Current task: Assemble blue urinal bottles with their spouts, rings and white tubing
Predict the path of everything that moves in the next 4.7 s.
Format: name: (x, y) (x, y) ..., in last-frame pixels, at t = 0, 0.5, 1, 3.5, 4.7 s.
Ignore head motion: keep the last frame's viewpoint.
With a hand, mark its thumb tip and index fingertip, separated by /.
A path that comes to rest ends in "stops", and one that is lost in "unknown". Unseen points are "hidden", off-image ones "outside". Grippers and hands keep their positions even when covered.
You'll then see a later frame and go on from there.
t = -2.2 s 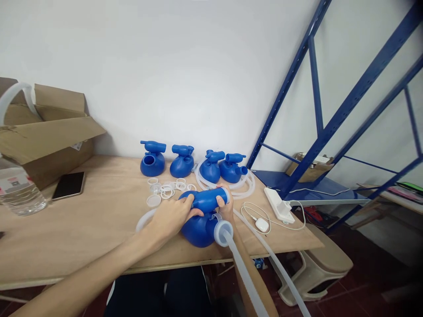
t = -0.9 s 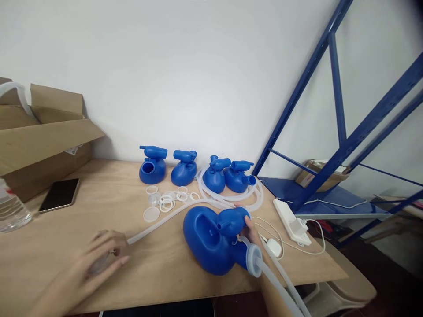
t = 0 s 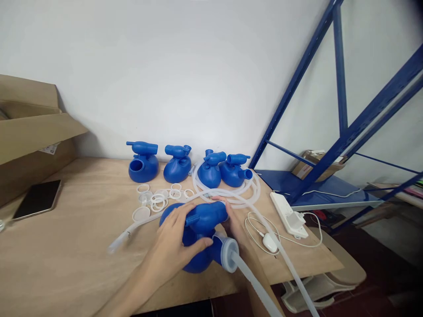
blue urinal bottle: (195, 247) (196, 251) (199, 259) (195, 251) (201, 251)
blue spout: (207, 216) (209, 218) (212, 225) (208, 225) (208, 220)
translucent cap with tether: (226, 210) hidden hidden (233, 214) (135, 203)
left hand: (207, 239)/(195, 204) (201, 225)/(199, 215) (199, 227)/(199, 218) (192, 234)/(190, 219) (197, 231)/(195, 218)

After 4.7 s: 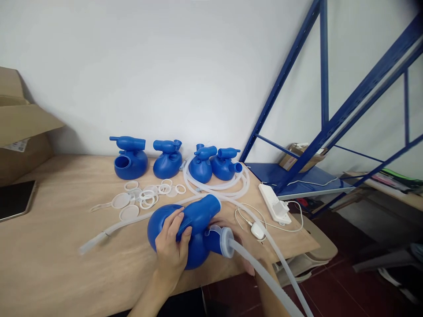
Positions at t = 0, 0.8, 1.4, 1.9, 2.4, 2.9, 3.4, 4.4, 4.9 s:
blue spout: (198, 214) (198, 212) (201, 212) (201, 198) (201, 197) (202, 196) (200, 194) (192, 189) (186, 188)
white tubing with cap: (274, 246) (279, 255) (264, 276) (270, 276) (278, 274) (302, 261) (327, 235) (245, 134) (220, 103)
small white ring: (217, 202) (215, 198) (221, 202) (215, 184) (214, 182) (213, 180) (210, 178) (196, 172) (191, 170)
left hand: (186, 225)/(184, 212) (188, 224)/(184, 209) (190, 219)/(197, 201) (188, 208)/(192, 191) unknown
right hand: (230, 276)/(207, 229) (207, 252)/(211, 223) (224, 235)/(218, 237) (232, 241)/(216, 230) (242, 237)/(221, 231) (231, 224)/(216, 203) (219, 204)/(207, 206) unknown

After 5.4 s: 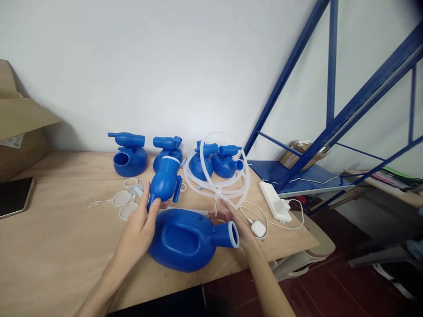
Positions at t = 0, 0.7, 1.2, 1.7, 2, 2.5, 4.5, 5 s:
blue urinal bottle: (183, 240) (194, 242) (197, 249) (198, 252) (193, 257) (131, 227) hidden (112, 243)
blue spout: (164, 180) (185, 202) (176, 211) (181, 212) (169, 219) (75, 209) hidden (90, 204)
white tubing with cap: (221, 189) (237, 198) stops
small white ring: (171, 159) (198, 179) (191, 185) (190, 182) (189, 180) hidden hidden hidden
large white ring: (233, 234) (237, 239) (244, 257) (247, 262) (241, 261) (184, 221) (161, 196) (164, 198)
left hand: (161, 200)/(150, 181) (174, 221)/(173, 215) (190, 227)/(160, 208) (187, 225)/(173, 200) (176, 230)/(155, 206) (106, 211)/(49, 203) unknown
right hand: (224, 199)/(212, 209) (206, 178)/(200, 182) (180, 180)/(185, 188) unknown

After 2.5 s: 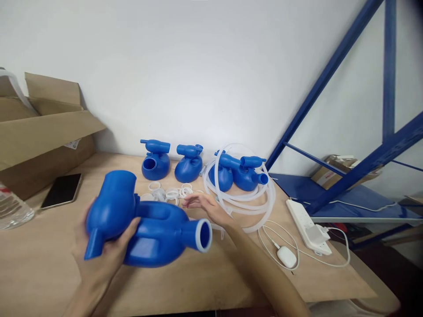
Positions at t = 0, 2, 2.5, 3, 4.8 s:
blue urinal bottle: (154, 233) hidden (136, 247) (139, 246) hidden
blue spout: (112, 210) hidden (122, 206) (110, 232) hidden
white tubing with cap: (261, 220) (261, 220) (261, 220) (261, 220) (253, 225)
large white ring: (204, 235) (180, 204) (184, 207) (188, 210) (188, 210)
right hand: (198, 193)/(184, 200) (176, 197)/(175, 200) (178, 269)/(174, 209) (164, 236)/(168, 210) (256, 194)/(263, 184)

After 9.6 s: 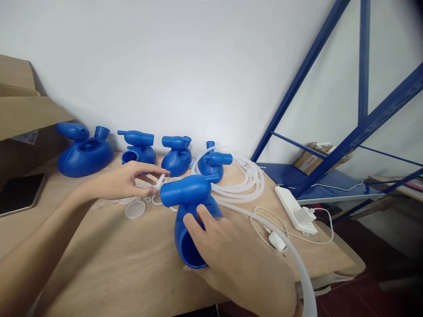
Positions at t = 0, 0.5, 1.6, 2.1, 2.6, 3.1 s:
small white ring: (159, 182) (173, 184) (180, 192) (186, 189) stops
left hand: (158, 191)/(170, 173) (175, 190)/(183, 174) (181, 203)/(187, 180) (175, 194)/(189, 184) (173, 195)/(189, 190) (183, 193)/(189, 172)
right hand: (195, 258)/(188, 225) (185, 284)/(190, 241) (205, 212)/(197, 186) (208, 208)/(200, 183) (205, 207)/(195, 183) (202, 205)/(195, 183)

